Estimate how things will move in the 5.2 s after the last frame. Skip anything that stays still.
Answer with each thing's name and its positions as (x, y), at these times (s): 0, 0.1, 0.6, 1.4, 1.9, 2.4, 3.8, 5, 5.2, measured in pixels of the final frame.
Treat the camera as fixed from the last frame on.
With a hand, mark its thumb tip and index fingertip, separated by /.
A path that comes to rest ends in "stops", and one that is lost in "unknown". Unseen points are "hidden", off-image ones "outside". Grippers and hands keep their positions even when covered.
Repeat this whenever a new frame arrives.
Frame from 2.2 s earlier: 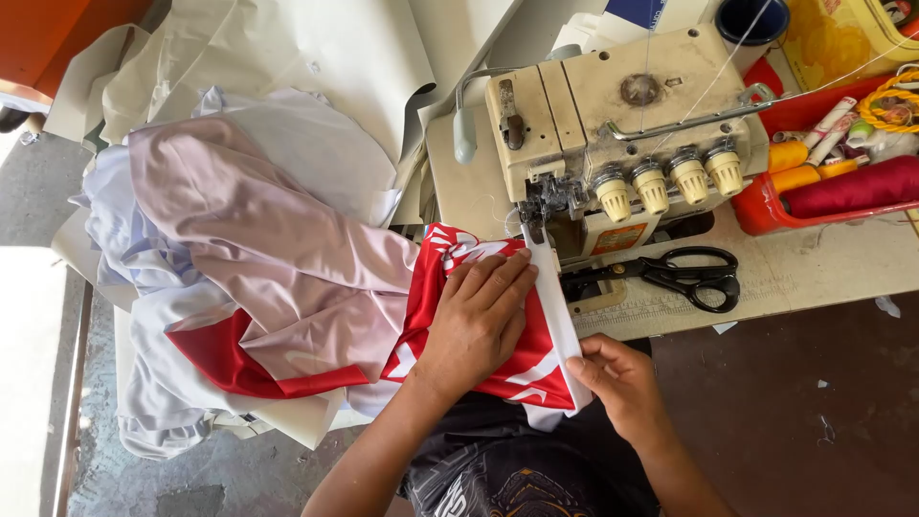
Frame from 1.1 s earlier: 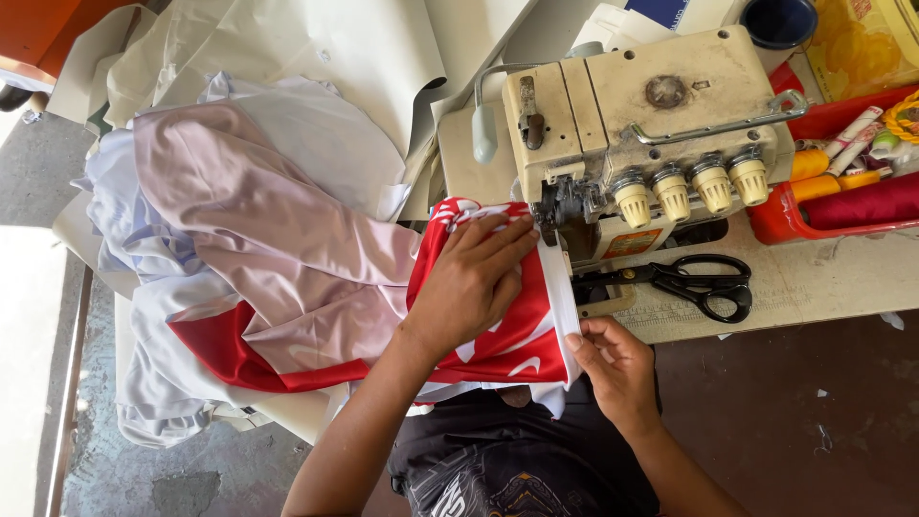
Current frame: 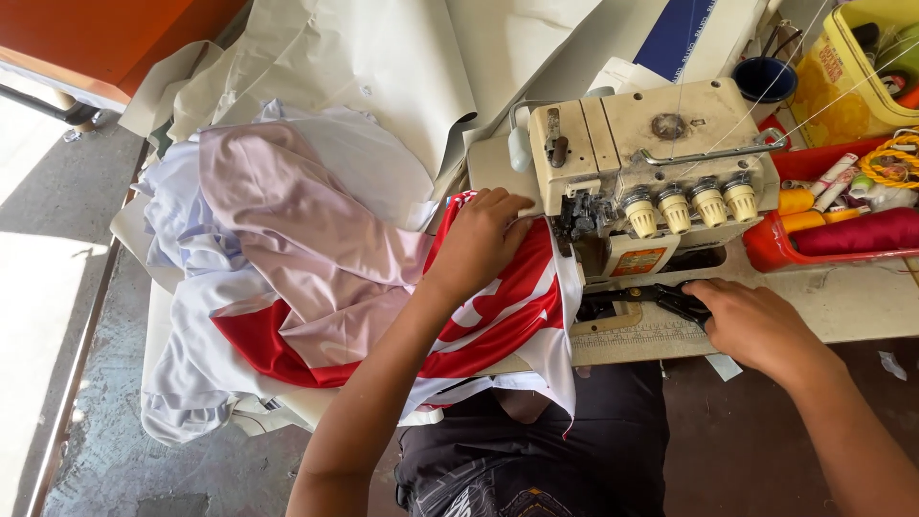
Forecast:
red and white sports jersey: (402, 280) (403, 282) (392, 277) (404, 280) (412, 274) (412, 280) (414, 262) (423, 271) (425, 267)
black-handled scissors: (669, 299) (671, 299) (697, 399) (669, 361) (652, 301) stops
left hand: (528, 220)/(533, 210) (520, 218)/(517, 225) (482, 258)/(484, 271) (489, 408)/(475, 406) (472, 302)/(477, 281) (518, 293)/(526, 273) (506, 192)/(511, 184) (544, 296)/(552, 273) (544, 282)/(551, 258)
right hand: (725, 321)/(688, 287) (724, 322)/(693, 294) (723, 474)/(699, 448) (704, 414)/(680, 371) (692, 310)/(659, 284) (569, 350)/(568, 348) (582, 388)/(593, 389) (586, 393)/(579, 386) (582, 381)/(576, 379)

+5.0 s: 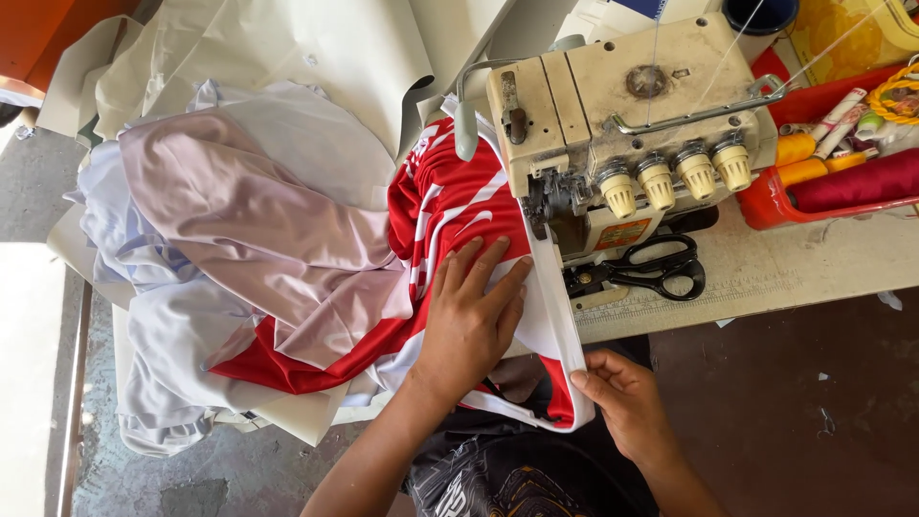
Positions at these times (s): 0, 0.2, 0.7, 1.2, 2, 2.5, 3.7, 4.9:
red and white sports jersey: (388, 266) (389, 261) (377, 253) (366, 241) (360, 250) (365, 251) (362, 280) (362, 270)
left hand: (519, 287)/(526, 261) (517, 272)/(524, 243) (498, 214)/(503, 189) (481, 142)/(481, 126) (454, 289)/(464, 272) (488, 331)/(500, 300) (513, 426)/(500, 412) (541, 315)/(558, 310)
right hand: (575, 377)/(568, 370) (570, 366)/(564, 363) (561, 333)/(559, 323) (553, 302)/(555, 296) (562, 288)/(558, 284) (569, 293)/(570, 289) (530, 356)/(528, 357) (552, 336)/(559, 330)

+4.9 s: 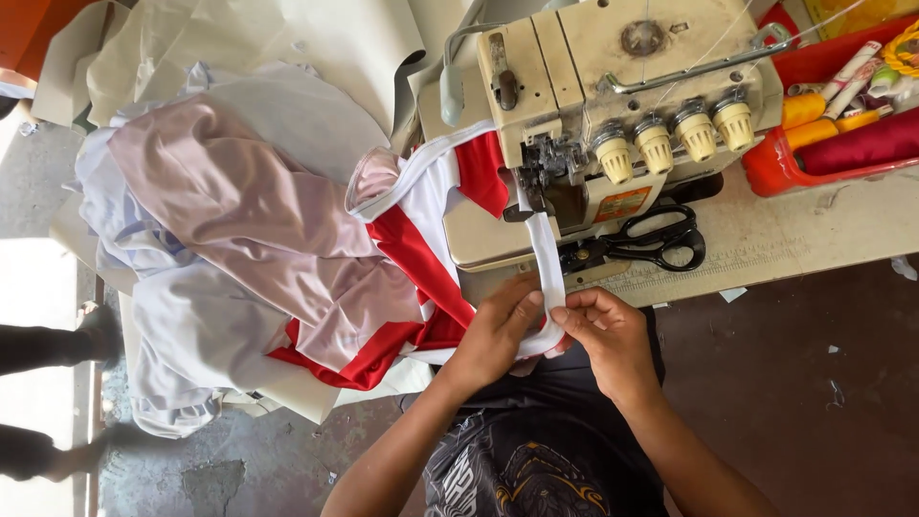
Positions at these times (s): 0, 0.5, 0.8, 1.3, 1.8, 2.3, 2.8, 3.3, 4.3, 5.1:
red and white sports jersey: (359, 251) (364, 255) (364, 252) (360, 244) (358, 244) (353, 266) (386, 271) (388, 264) (353, 263) (390, 279)
left hand: (539, 291)/(557, 285) (540, 322)/(534, 290) (540, 326)/(553, 284) (534, 295)/(540, 246) (495, 316)/(481, 291) (498, 388)/(492, 369) (528, 289)/(530, 261) (522, 254)/(525, 225) (435, 275)/(429, 256) (508, 274)/(511, 241)
right hand: (552, 312)/(560, 306) (557, 318)/(560, 297) (559, 324)/(557, 287) (563, 284)/(553, 243) (541, 235)/(562, 220) (571, 244)/(573, 271) (583, 353)/(573, 344) (567, 324)/(563, 322) (501, 318)/(506, 325) (564, 378)/(549, 375)

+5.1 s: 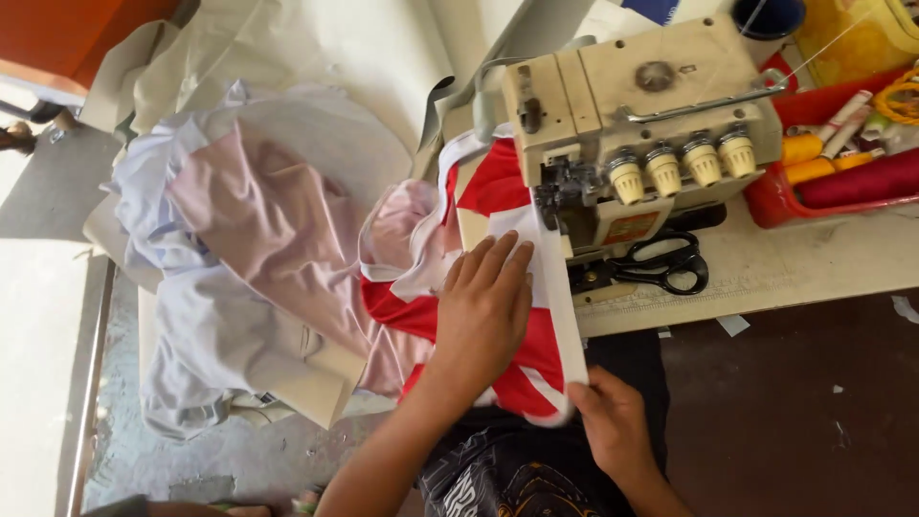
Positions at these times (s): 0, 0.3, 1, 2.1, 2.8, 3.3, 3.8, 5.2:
red and white sports jersey: (409, 280) (429, 273) (422, 260) (420, 257) (418, 249) (406, 257) (417, 249) (380, 245)
black-handled scissors: (642, 269) (642, 269) (642, 269) (642, 269) (642, 269) (642, 269) (642, 269) (619, 275)
left hand: (525, 277)/(528, 246) (543, 280)/(544, 245) (524, 223)/(526, 192) (532, 271)/(529, 241) (522, 241)/(525, 211) (487, 166)/(489, 155) (542, 271)/(540, 243) (450, 181)/(451, 155)
right hand: (572, 386)/(557, 384) (590, 385)/(578, 376) (572, 334)/(569, 339) (574, 333)/(569, 332) (571, 312)/(565, 306) (556, 292)/(550, 291) (563, 299)/(555, 299) (689, 277)/(660, 248)

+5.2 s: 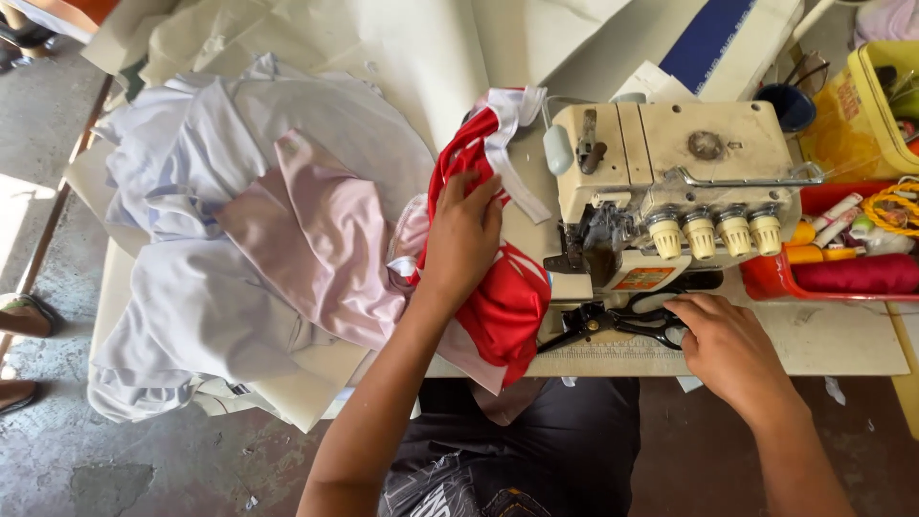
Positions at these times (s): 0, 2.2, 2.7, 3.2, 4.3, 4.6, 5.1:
red and white sports jersey: (409, 251) hidden hidden hidden outside outside hidden
black-handled scissors: (625, 320) (790, 469) (781, 416) (661, 414) outside outside outside
right hand: (692, 334)/(667, 302) (710, 449)/(740, 447) (702, 389)/(734, 404) (611, 430)/(620, 416) outside outside outside

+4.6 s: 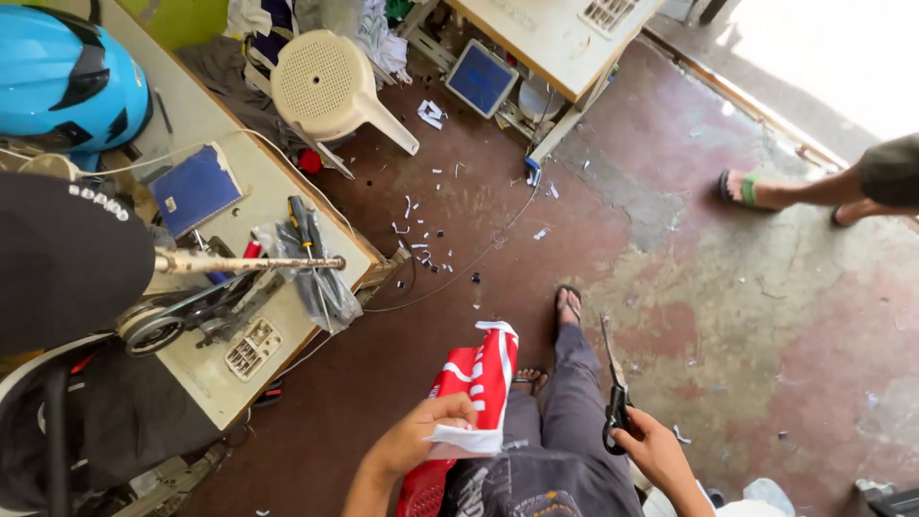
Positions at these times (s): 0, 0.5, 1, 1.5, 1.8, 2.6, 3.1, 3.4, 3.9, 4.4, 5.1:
red and white sports jersey: (467, 402) (390, 200) outside outside outside outside outside outside outside outside outside
black-handled scissors: (617, 395) (585, 198) (487, 21) outside outside outside stops
left hand: (469, 423)/(464, 433) (346, 199)/(363, 200) outside outside outside outside outside outside outside outside outside
right hand: (615, 431)/(616, 419) (597, 231)/(596, 218) (486, 50)/(495, 53) outside outside outside outside/(341, 4) outside outside outside outside

